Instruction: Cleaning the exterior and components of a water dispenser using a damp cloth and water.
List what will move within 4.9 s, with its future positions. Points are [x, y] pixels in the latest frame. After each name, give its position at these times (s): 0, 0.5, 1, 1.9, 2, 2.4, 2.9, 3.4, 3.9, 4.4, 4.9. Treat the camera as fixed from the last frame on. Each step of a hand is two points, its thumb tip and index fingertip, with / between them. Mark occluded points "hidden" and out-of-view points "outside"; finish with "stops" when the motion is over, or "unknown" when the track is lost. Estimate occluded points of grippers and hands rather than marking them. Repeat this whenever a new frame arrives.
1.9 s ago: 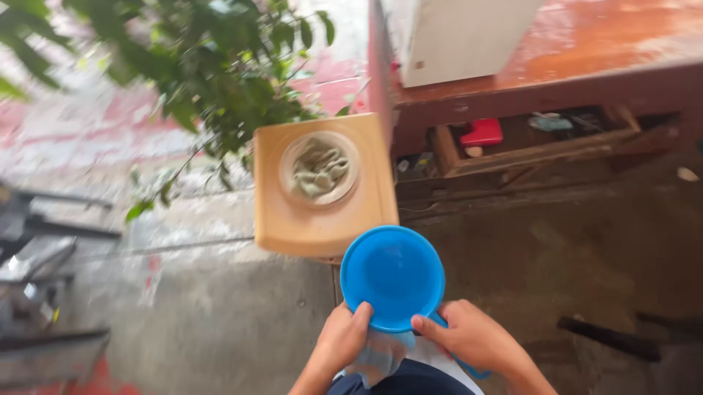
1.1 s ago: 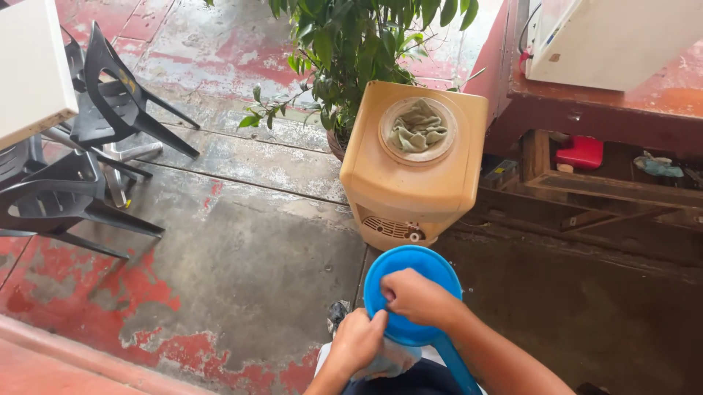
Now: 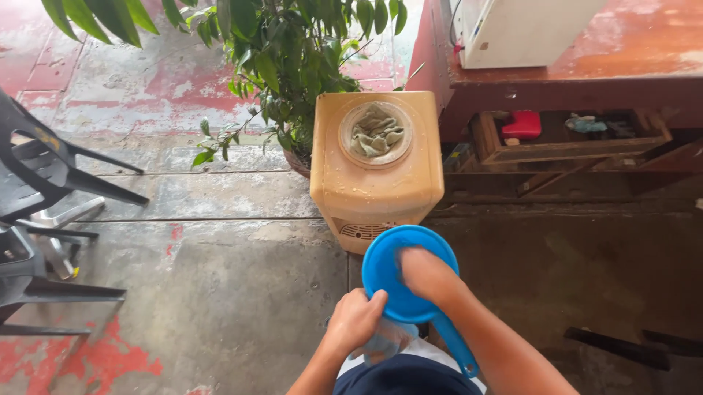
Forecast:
blue plastic water dipper: [410, 274] [390, 278] [412, 278] [387, 311] [389, 315] [377, 313] [409, 310] [408, 298] [409, 289] [372, 282] [425, 264]
blue and beige striped cloth: [384, 341] [375, 347] [389, 342] [382, 378] [381, 379] [372, 372] [389, 366] [389, 356] [380, 344] [338, 334] [397, 315]
left hand: [381, 292]/[373, 309] [365, 300]/[356, 316] [384, 298]/[376, 315] [369, 337]/[370, 363] [370, 339]/[368, 359] [361, 337]/[357, 349] [385, 327]/[379, 338] [386, 318]/[375, 336] [382, 302]/[369, 317] [345, 294]/[334, 308] [399, 275]/[386, 291]
right hand: [406, 271]/[402, 262] [370, 269]/[370, 251] [427, 223]/[434, 205] [358, 297]/[362, 288] [365, 306]/[368, 297] [380, 281]/[383, 268] [395, 310]/[401, 301] [400, 307]/[403, 293] [404, 236]/[407, 229] [354, 221]/[359, 194] [427, 260]/[431, 253]

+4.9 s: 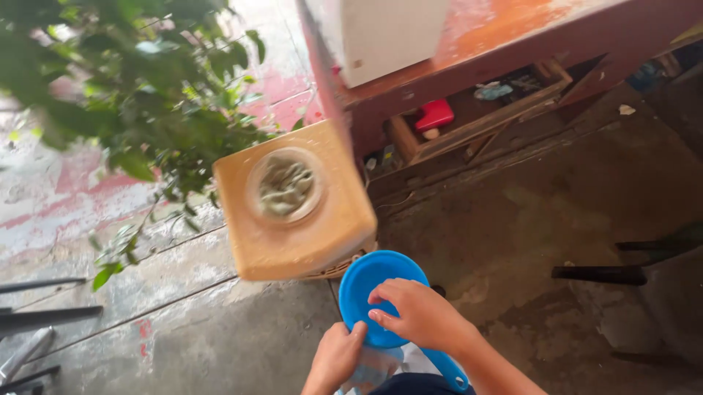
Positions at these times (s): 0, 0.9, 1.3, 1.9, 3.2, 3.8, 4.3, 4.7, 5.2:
blue plastic water dipper: [384, 298] [525, 98] [520, 4] outside hidden hidden [469, 1] stops
blue and beige striped cloth: [373, 366] [493, 174] [495, 87] [506, 21] [400, 233] [339, 160] [271, 208] [288, 222] [326, 228]
left hand: [361, 323]/[356, 341] [487, 136]/[480, 156] [486, 47]/[478, 73] outside/[485, 28] [391, 247]/[378, 249] [318, 201]/[312, 193] [240, 204]/[268, 195] [263, 222]/[277, 198] [312, 233]/[318, 209]
right hand: [373, 317]/[376, 304] [551, 117]/[554, 103] [536, 20]/[536, 14] outside [388, 212]/[377, 227] [343, 125]/[321, 142] [292, 200]/[287, 171] [309, 202]/[294, 209] [334, 250]/[304, 208]

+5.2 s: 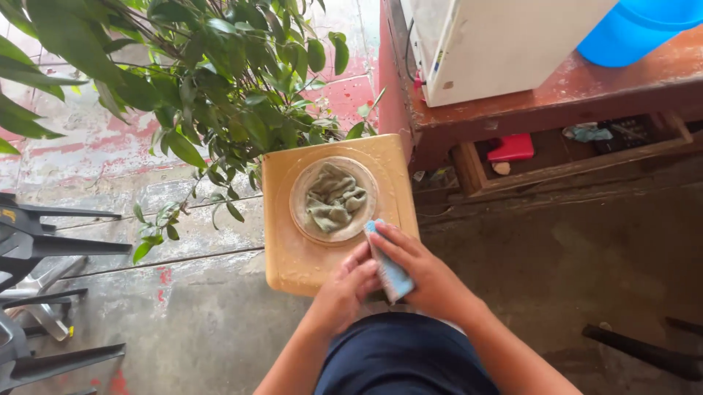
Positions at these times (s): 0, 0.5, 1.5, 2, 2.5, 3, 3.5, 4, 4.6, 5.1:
blue and beige striped cloth: [389, 261] [399, 213] [398, 218] [401, 219] [396, 193] [398, 195] [397, 218] [403, 248] [398, 232] [400, 244]
left hand: [372, 262]/[383, 236] [345, 237]/[353, 214] [342, 232]/[346, 211] [344, 234]/[345, 214] [342, 232]/[345, 219] [346, 238]/[348, 220] [344, 238]/[347, 221] [348, 240]/[351, 223] stops
right hand: [392, 287]/[372, 236] [396, 243]/[383, 198] [377, 245]/[377, 204] [392, 248]/[383, 207] [390, 218]/[383, 179] [389, 214]/[387, 188] [386, 236]/[378, 222] [403, 271]/[393, 262] [381, 254]/[374, 245] [390, 266]/[384, 258]

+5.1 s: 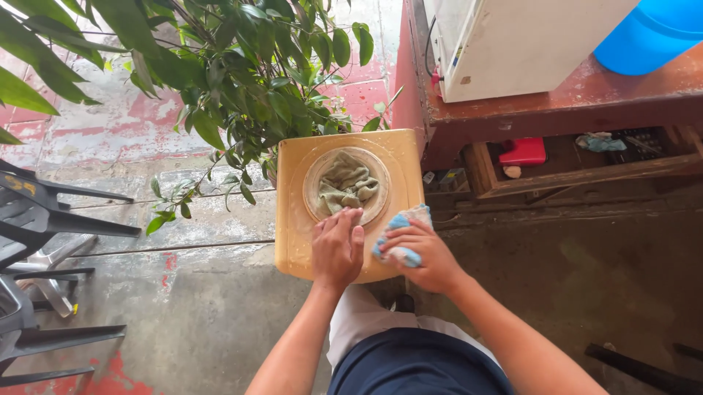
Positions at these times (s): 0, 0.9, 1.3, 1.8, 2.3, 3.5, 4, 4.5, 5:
blue and beige striped cloth: [403, 236] [399, 226] [384, 240] [380, 243] [344, 250] [316, 251] [324, 266] [339, 262] [343, 262]
left hand: [358, 227]/[359, 211] [359, 225]/[355, 206] [333, 229]/[322, 208] [328, 289]/[288, 208] [318, 283]/[288, 203] [303, 255]/[289, 200] [305, 270]/[291, 199] [326, 267]/[307, 207] [326, 250]/[307, 205]
right hand: [392, 256]/[386, 248] [382, 256]/[372, 238] [360, 260]/[355, 243] [353, 253]/[354, 247] [322, 263]/[322, 253] [297, 271]/[289, 248] [309, 292]/[299, 266] [319, 273]/[315, 250] [316, 274]/[315, 247]

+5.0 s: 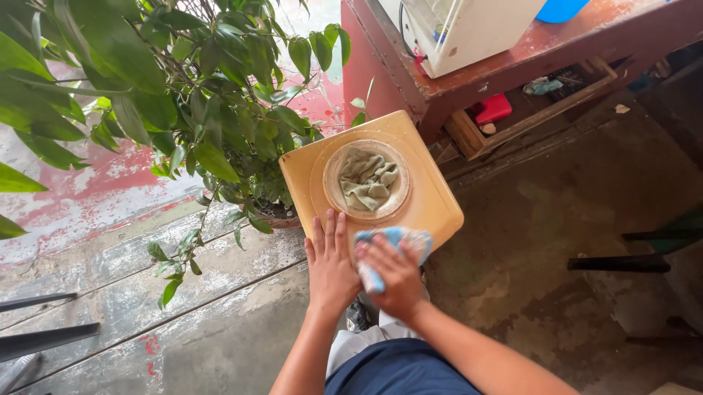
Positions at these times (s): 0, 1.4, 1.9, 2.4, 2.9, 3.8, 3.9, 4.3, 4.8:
blue and beige striped cloth: [392, 255] [434, 196] [415, 154] [392, 120] [418, 164] [381, 130] [379, 129] [402, 132] [361, 127]
left hand: [361, 253]/[339, 212] [406, 184]/[388, 162] [393, 180]/[386, 160] [391, 174]/[387, 158] [398, 175]/[384, 156] [397, 179]/[376, 163] [394, 179]/[372, 164] [374, 173]/[368, 163] [346, 188]/[335, 177]
right hand: [369, 276]/[360, 250] [422, 221]/[413, 188] [399, 183]/[396, 146] [380, 142]/[377, 114] [411, 191]/[400, 161] [361, 154]/[350, 139] [355, 152]/[344, 137] [393, 146]/[383, 138] [336, 142]/[333, 139]

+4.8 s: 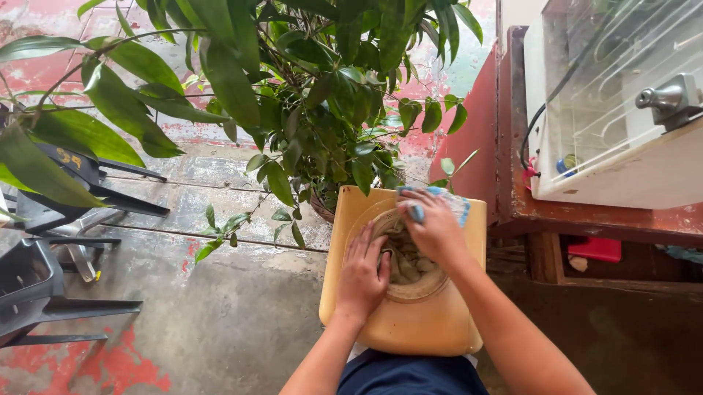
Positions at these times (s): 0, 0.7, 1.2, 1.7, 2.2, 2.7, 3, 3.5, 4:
blue and beige striped cloth: [434, 205] [417, 202] [412, 202] [369, 214] [363, 239] [353, 283] [347, 265] [364, 313] [460, 340]
left hand: [387, 254]/[383, 238] [372, 267]/[364, 261] [359, 267]/[352, 257] [351, 268]/[345, 260] [345, 276]/[341, 264] [281, 269]/[284, 262] [289, 275]/[295, 268] [334, 264]/[341, 264] [360, 306]/[363, 300]
right hand: [401, 209]/[402, 200] [387, 206]/[387, 203] [375, 201]/[381, 200] [339, 230]/[340, 209] [339, 276]/[329, 257] [333, 322]/[322, 293] [316, 289]/[321, 253] [335, 340]/[334, 301] [428, 346]/[430, 323]

